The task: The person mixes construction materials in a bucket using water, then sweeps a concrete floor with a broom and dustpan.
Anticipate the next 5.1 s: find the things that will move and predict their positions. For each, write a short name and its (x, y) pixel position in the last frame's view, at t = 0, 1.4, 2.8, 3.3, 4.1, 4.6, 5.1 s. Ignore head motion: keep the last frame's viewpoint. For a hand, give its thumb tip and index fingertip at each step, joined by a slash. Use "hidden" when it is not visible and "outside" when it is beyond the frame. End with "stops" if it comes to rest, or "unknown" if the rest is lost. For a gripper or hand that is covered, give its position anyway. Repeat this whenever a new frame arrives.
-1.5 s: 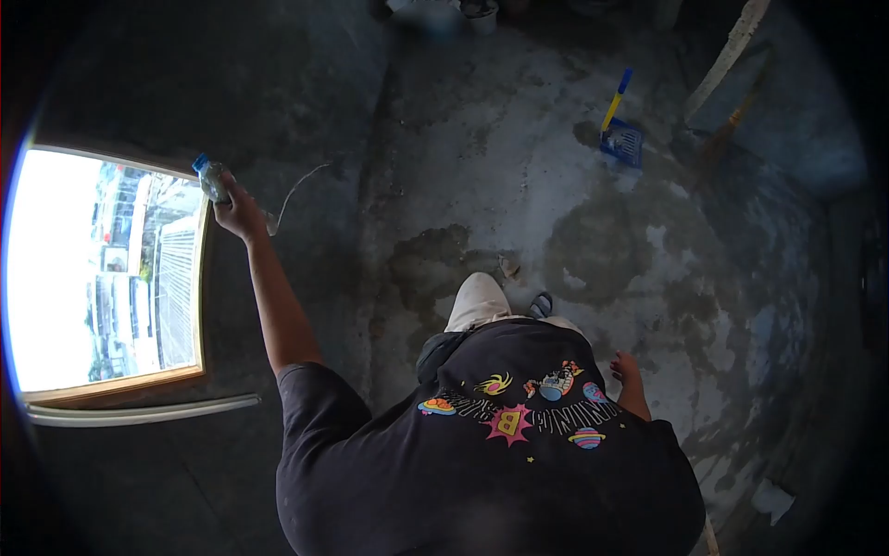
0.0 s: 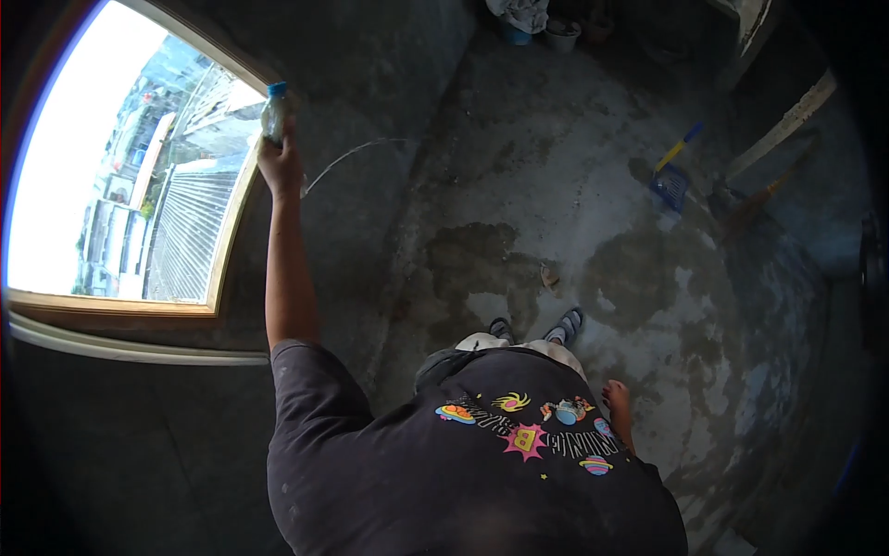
crumpled clear plastic bottle: (275, 128) (597, 145) (666, 113) (691, 97) (708, 52) (718, 49) (724, 54)
blue bottle cap: (276, 89) (626, 130) hidden hidden (702, 120) (706, 110) (696, 98)
left hand: (291, 119)/(289, 131) (608, 165)/(590, 150) (379, 352)/(372, 353) (434, 405)/(438, 414) (419, 362)/(421, 369) (406, 369)/(411, 376) (413, 369)/(418, 375)
right hand: (609, 379)/(607, 381) (638, 366)/(634, 366) (666, 127)/(685, 123) (691, 105)/(709, 114) (710, 69)/(714, 73) (712, 62)/(719, 65) (710, 60)/(717, 53)

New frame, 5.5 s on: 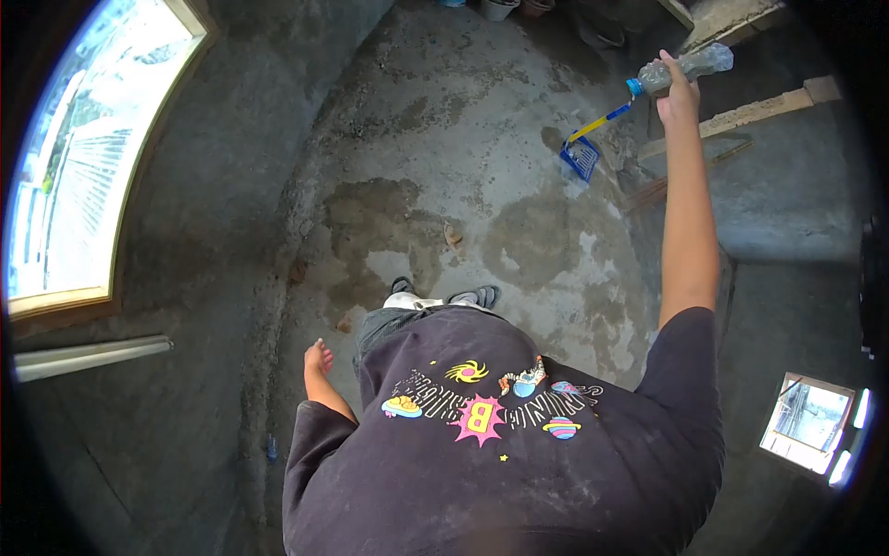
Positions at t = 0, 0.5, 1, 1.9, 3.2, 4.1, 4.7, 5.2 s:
crumpled clear plastic bottle: (681, 69) (645, 58) (683, 87) (648, 29) (614, 23) (588, 67) (549, 87) (635, 179)
blue bottle cap: (633, 88) (589, 58) (644, 79) (615, 33) (605, 57) (587, 102) (563, 154) (624, 243)
left hand: (321, 338)/(325, 345) (315, 346)/(320, 352) (315, 326)/(320, 335) (394, 344)/(400, 353) (394, 316)/(398, 325) (305, 351)/(310, 357) (313, 364)/(319, 368) (320, 388)/(325, 392)
right hand: (662, 57)/(670, 56) (655, 30)/(646, 50) (692, 74)/(686, 85) (649, 19)/(648, 31) (604, 25)/(602, 32) (568, 73)/(578, 70) (531, 59)/(539, 76) (634, 164)/(629, 172)

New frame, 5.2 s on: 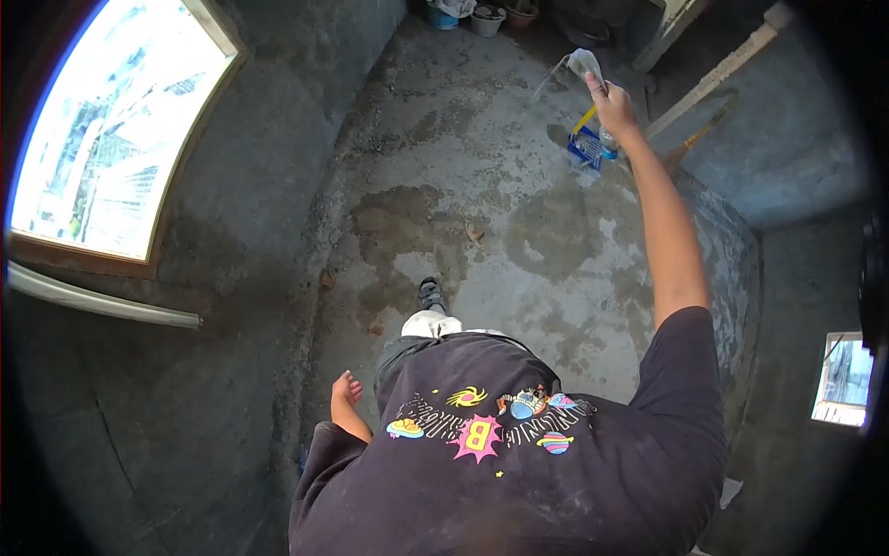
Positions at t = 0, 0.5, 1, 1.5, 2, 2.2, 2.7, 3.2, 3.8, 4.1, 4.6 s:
crumpled clear plastic bottle: (599, 95) (648, 264) (593, 324) (328, 369) (230, 394) (180, 400) (163, 424) (166, 423) (161, 431) (171, 420) (231, 365)
blue bottle cap: (608, 154) hidden hidden hidden (266, 409) (223, 406) (202, 425) hidden hidden hidden hidden
left hand: (348, 371)/(353, 377) (348, 424)/(351, 429) (334, 432)/(337, 439) (362, 415)/(351, 392) (251, 398)/(241, 388) (195, 389)/(193, 391) (166, 416)/(173, 424) (171, 432)/(163, 430) (169, 441)/(163, 438) (179, 432)/(173, 428) (237, 380)/(229, 373)
right hand: (588, 77)/(595, 96) (639, 265)/(650, 272) (584, 332)/(601, 334) (321, 377)/(342, 365) (463, 421)/(465, 412) (549, 461)/(549, 457) (517, 490)/(511, 490) (535, 471)/(533, 468) (522, 479)/(520, 476) (530, 475)/(533, 470) (517, 491)/(517, 490)

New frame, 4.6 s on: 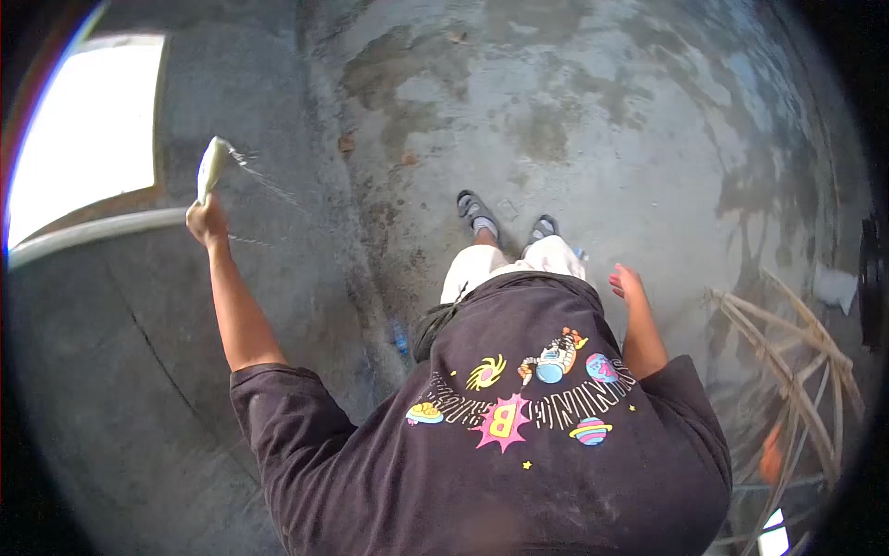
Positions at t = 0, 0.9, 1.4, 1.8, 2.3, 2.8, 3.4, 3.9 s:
crumpled clear plastic bottle: (207, 183) (639, 41) (702, 152) (785, 251) (788, 292) (828, 250) (839, 245) (854, 202)
blue bottle cap: hidden hidden (643, 122) (751, 290) (767, 335) (793, 268) (807, 227) (824, 185)
left hand: (212, 192)/(212, 199) (633, 54)/(609, 47) (687, 163)/(691, 141) (525, 195)/(518, 177) (417, 222)/(411, 232) (432, 210)/(428, 218) (419, 238)/(417, 248) (418, 239)/(418, 248)
right hand: (615, 264)/(616, 267) (636, 263)/(629, 262) (740, 144)/(713, 131) (796, 231)/(782, 235) (796, 267)/(792, 282) (839, 243)/(828, 242) (861, 258)/(854, 240) unknown

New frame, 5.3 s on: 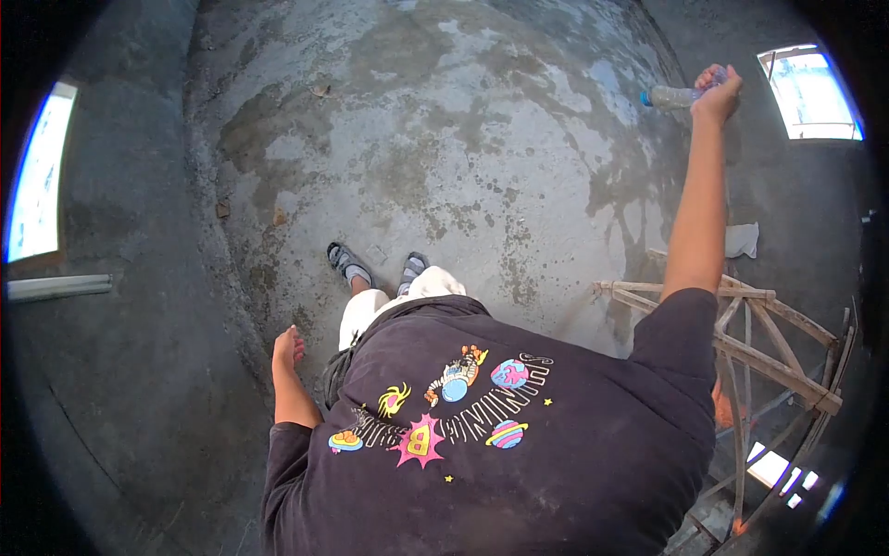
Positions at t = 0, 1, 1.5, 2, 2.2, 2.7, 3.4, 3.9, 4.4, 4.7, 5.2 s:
crumpled clear plastic bottle: (688, 95) (318, 76) (335, 57) (343, 58) (337, 51) (424, 32) (605, 59) (599, 77) (274, 168) (196, 367) (419, 341)
blue bottle cap: (645, 97) (375, 121) (387, 116) (398, 113) (394, 107) (436, 97) (571, 96) (575, 105) (293, 200) (210, 381) (443, 410)
left hand: (293, 324)/(297, 333) (371, 102)/(362, 99) (393, 99)/(383, 100) (407, 94)/(394, 97) (401, 86)/(388, 90) (454, 83)/(434, 80) (611, 96)/(574, 78) (606, 105)/(571, 86) (296, 188)/(281, 178) (203, 363)/(196, 354) (430, 354)/(404, 349)
right hand: (728, 69)/(712, 71) (378, 86)/(371, 124) (397, 86)/(375, 102) (435, 81)/(390, 97) (436, 84)/(389, 102) (458, 92)/(440, 95) (569, 107)/(566, 91) (567, 115)/(569, 97) (294, 218)/(290, 187) (221, 390)/(208, 377) (446, 421)/(439, 400)

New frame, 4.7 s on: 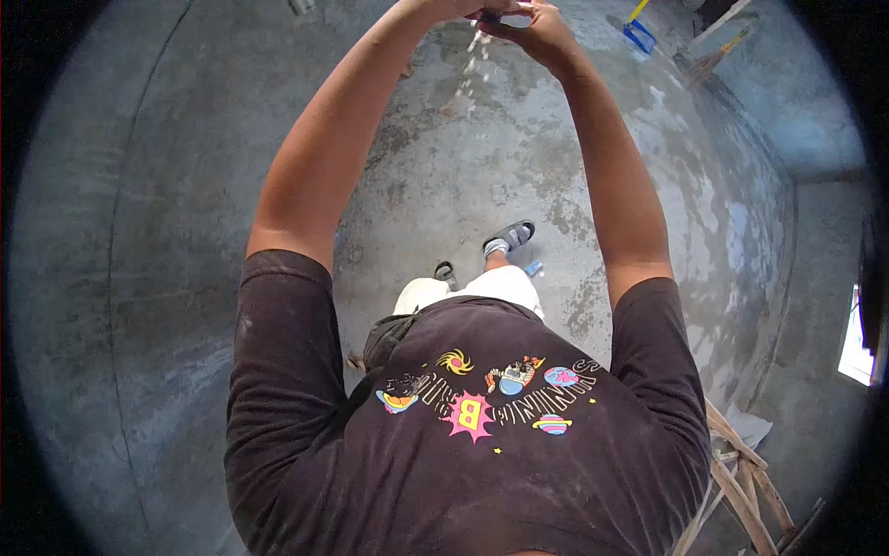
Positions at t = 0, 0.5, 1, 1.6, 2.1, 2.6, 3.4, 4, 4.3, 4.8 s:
crumpled clear plastic bottle: (485, 7) (653, 126) (708, 377) (538, 399) (274, 338) (579, 429) (552, 444) (428, 387) (370, 324) (561, 240)
blue bottle cap: (490, 17) (637, 184) (689, 375) (527, 405) (508, 388) (606, 486) (581, 502) (584, 481) (563, 468) (638, 303)
left hand: (507, 6)/(497, 4) (640, 153)/(629, 133) (706, 398)/(698, 386) (545, 415)/(538, 407) (330, 357)/(317, 351) (563, 455)/(560, 440) (552, 457)/(549, 447) (461, 397)/(455, 386) (405, 324)/(398, 320) (581, 243)/(581, 243)
right hand: (487, 28)/(488, 16) (627, 202)/(636, 177) (684, 377)/(697, 368) (517, 414)/(533, 396) (492, 399)/(509, 377) (599, 481)/(607, 477) (585, 503)/(586, 499) (581, 477)/(589, 476) (562, 467)/(570, 465) (634, 309)/(643, 299)

